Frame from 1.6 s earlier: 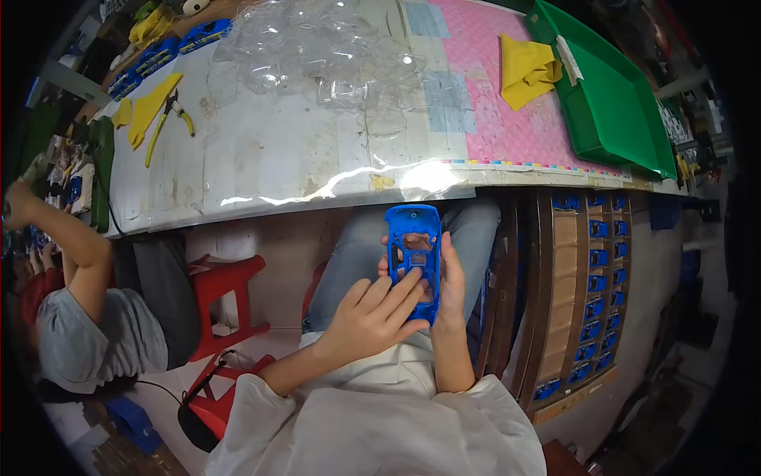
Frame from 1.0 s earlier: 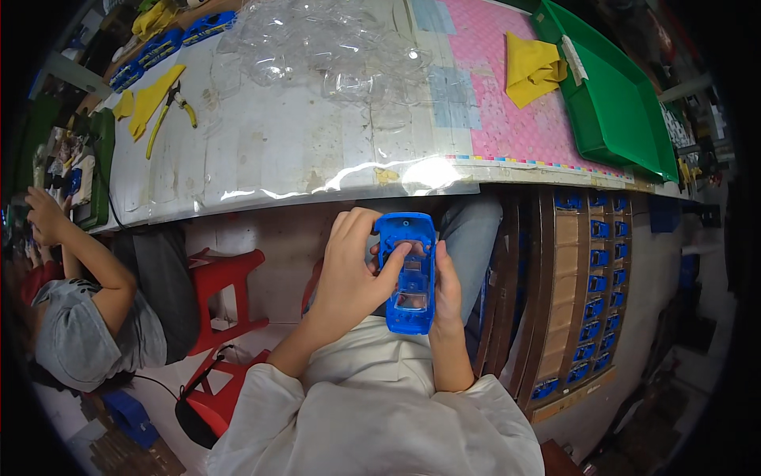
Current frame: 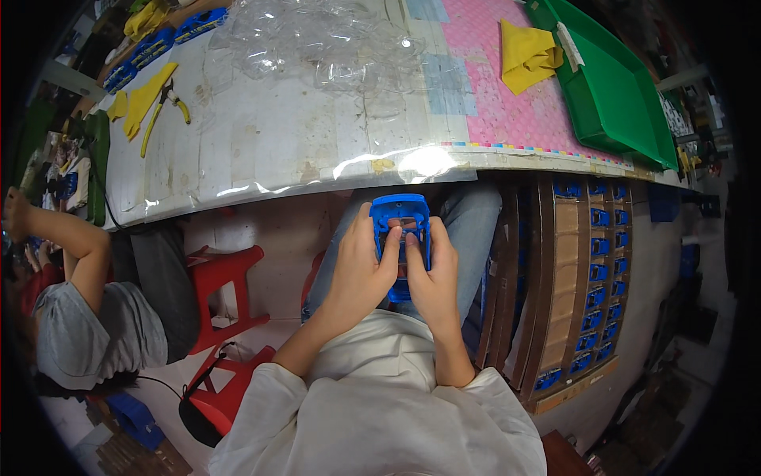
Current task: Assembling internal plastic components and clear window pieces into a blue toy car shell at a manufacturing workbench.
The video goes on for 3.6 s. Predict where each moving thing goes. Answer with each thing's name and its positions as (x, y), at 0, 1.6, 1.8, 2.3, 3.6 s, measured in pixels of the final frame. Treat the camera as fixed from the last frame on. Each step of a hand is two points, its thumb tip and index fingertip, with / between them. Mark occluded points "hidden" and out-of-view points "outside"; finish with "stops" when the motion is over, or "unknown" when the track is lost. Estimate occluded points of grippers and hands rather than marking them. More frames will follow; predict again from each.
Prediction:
blue toy car shell: (401, 244) (402, 226) (389, 221) (146, 143) (99, 161)
blue toy car shell: (567, 189) (567, 189) (567, 189) (567, 189) (434, 260)
left hand: (399, 232)/(388, 222) (410, 250)/(396, 219) (384, 238)/(352, 196) (166, 146)/(139, 147) (299, 151)/(295, 137)
right hand: (412, 234)/(412, 235) (406, 246)/(402, 229) (391, 278)/(406, 226) (571, 194)/(583, 196) (455, 245)/(411, 258)

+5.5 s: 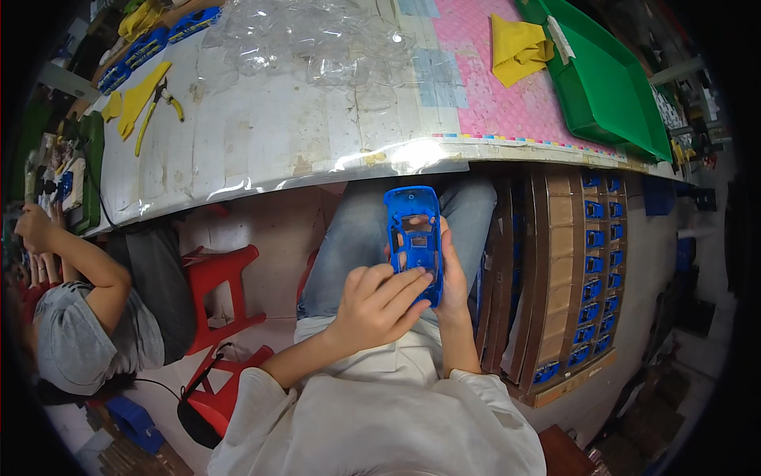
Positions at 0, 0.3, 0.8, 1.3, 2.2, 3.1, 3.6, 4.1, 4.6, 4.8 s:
blue toy car shell: (415, 244) (407, 255) (406, 254) (400, 242) (400, 240) (401, 236) (363, 216) (153, 125) (151, 147) (151, 147)
blue toy car shell: (546, 372) (546, 372) (546, 372) (546, 372) (546, 372) (546, 372) (546, 372) (546, 372) (569, 367) (574, 333)
clear plastic window piece: (417, 244) (411, 262) (411, 260) (401, 244) (402, 242) (402, 234) hidden hidden hidden hidden
left hand: (416, 299)/(424, 278) (398, 235)/(384, 207) (406, 233)/(400, 226) (396, 223)/(386, 208) unknown
right hand: (453, 229)/(417, 220) (446, 235)/(408, 223) (443, 235)/(413, 222) (406, 235)/(407, 227) (412, 228)/(414, 229) (410, 247)/(409, 232) (391, 284)/(419, 229) (549, 364)/(556, 368) (570, 356)/(573, 367) (573, 324)/(585, 328)

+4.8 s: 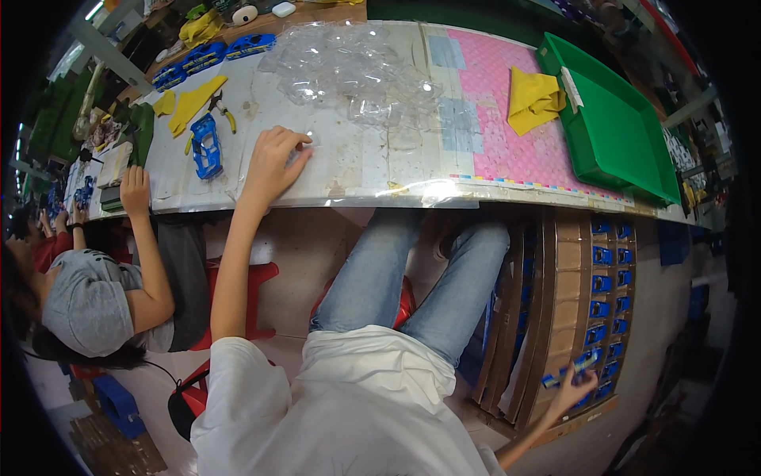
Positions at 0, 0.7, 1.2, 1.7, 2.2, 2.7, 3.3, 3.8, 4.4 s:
blue toy car shell: (571, 369) (427, 291) (421, 283) (426, 282) (424, 277) (431, 285) (460, 278) (438, 276) (439, 280)
clear plastic window piece: (304, 143) (296, 160) (308, 146) (413, 246) (425, 262) (419, 251) (415, 262) (397, 257) (395, 261)
left hand: (304, 149)/(303, 142) (253, 165)/(251, 156) (323, 149)/(303, 149) (398, 286)/(399, 275) (395, 287)/(402, 289) (387, 272)/(379, 261) (394, 273)/(387, 267) (371, 262)/(368, 266) (342, 250)/(344, 252)
right hand: (572, 365)/(585, 369) (446, 302)/(425, 280) (469, 279)/(438, 259) (488, 306)/(443, 250) (458, 300)/(436, 261) (447, 336)/(427, 265) (496, 307)/(439, 255) (464, 301)/(414, 243) (462, 309)/(414, 247)

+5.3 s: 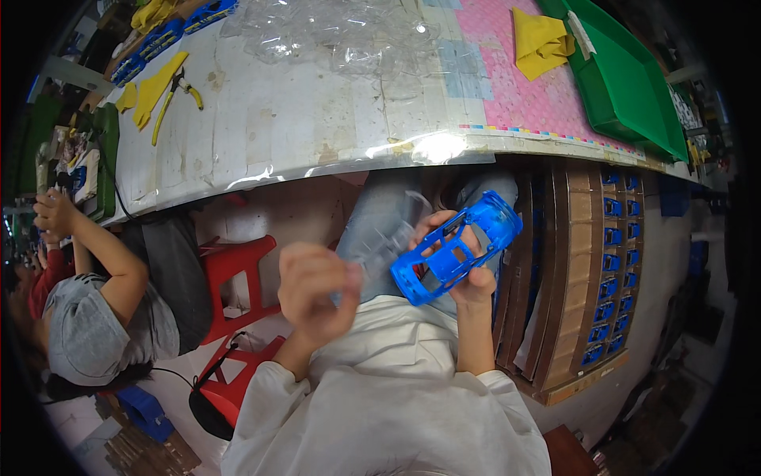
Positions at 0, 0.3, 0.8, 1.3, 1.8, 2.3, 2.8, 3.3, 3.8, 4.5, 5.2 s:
blue toy car shell: (457, 249) (462, 246) (453, 243) (448, 238) (429, 245) (433, 242) (428, 246) (424, 241) (423, 237) (418, 232) (418, 229)
clear plastic window piece: (386, 238) (449, 273) (449, 256) (447, 238) (432, 241) (433, 240) (429, 241) (425, 238) (426, 234) (422, 230) (422, 227)
left hand: (364, 275)/(359, 273) (418, 319)/(434, 312) (427, 305)/(445, 294) (439, 297)/(447, 271) (425, 223)/(417, 204) (427, 226)/(417, 211) (421, 228)/(413, 213) (422, 228)/(407, 207) (423, 224)/(417, 214) (417, 216)/(409, 205) (416, 218)/(409, 200)
right hand: (482, 275)/(433, 211) (496, 250)/(441, 202) (494, 238)/(443, 210) (491, 231)/(439, 211) (446, 245)/(443, 212) (441, 230)/(442, 230) (435, 234)/(440, 234) (437, 231)/(443, 231) (435, 225)/(443, 224) (426, 246)/(420, 228) (428, 244)/(422, 221)

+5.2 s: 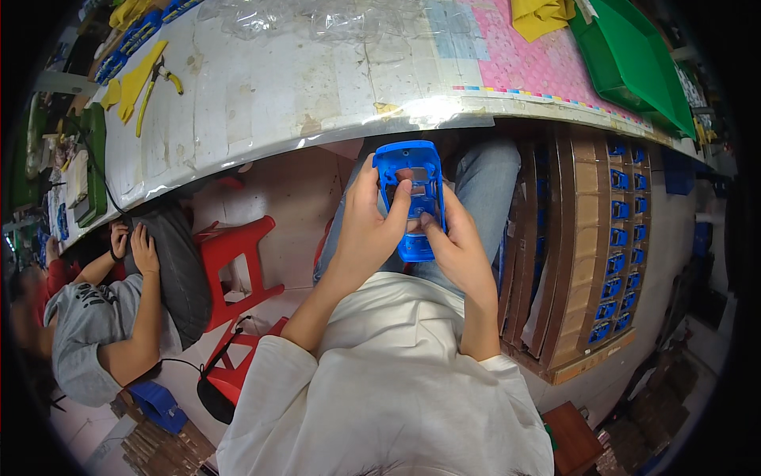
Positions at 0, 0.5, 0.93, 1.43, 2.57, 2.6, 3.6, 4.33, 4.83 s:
blue toy car shell: (411, 200) (411, 200) (411, 199) (384, 176) (233, 90) (233, 90) (281, 87) (287, 94) (284, 88)
yellow-handled cutting pliers: (158, 82) (158, 82) (158, 82) (158, 82) (309, 53) (322, 58) (301, 35) (295, 41) (308, 26)
clear plastic window piece: (415, 198) (413, 196) (413, 196) (383, 172) hidden hidden hidden hidden hidden
left hand: (408, 188)/(400, 169) (422, 209)/(419, 186) (413, 202)/(404, 179) (329, 148)/(310, 121) (367, 179)/(347, 160) (374, 181)/(354, 159) (311, 126)/(295, 103) (314, 126)/(297, 105) (308, 125)/(283, 91)
right hand: (423, 216)/(415, 191) (424, 212)/(415, 194) (424, 213)/(417, 195) (389, 184)/(386, 165) (296, 102)/(294, 40) (313, 101)/(302, 48) (297, 44)/(297, 56) (285, 57)/(291, 64) (288, 43)/(292, 54)

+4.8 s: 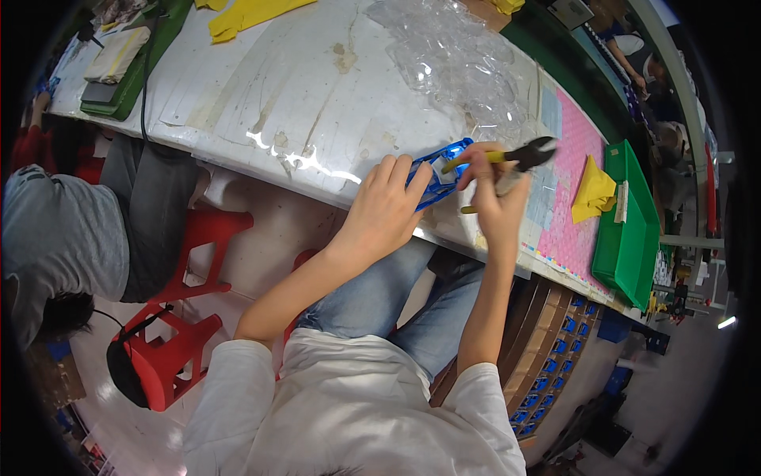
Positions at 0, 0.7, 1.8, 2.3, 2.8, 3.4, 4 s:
blue toy car shell: (434, 175) (434, 172) (193, 70) stops
blue toy car shell: (508, 432) (508, 432) (508, 432) (508, 432) (514, 430) (539, 433) (601, 257)
yellow-handled cutting pliers: (509, 167) (534, 164) (343, 77) stops
left hand: (418, 209)/(424, 171) (413, 209)/(416, 179) (293, 152)/(296, 136) (458, 208)/(476, 202) (427, 226)/(441, 224) (457, 184)/(473, 175) (490, 157)/(495, 143)
right hand: (474, 151)/(465, 158) (487, 140)/(475, 149) (495, 347)/(497, 350) (504, 419)/(506, 427) (509, 420)/(513, 431) (534, 424)/(539, 432) (583, 244)/(605, 247)

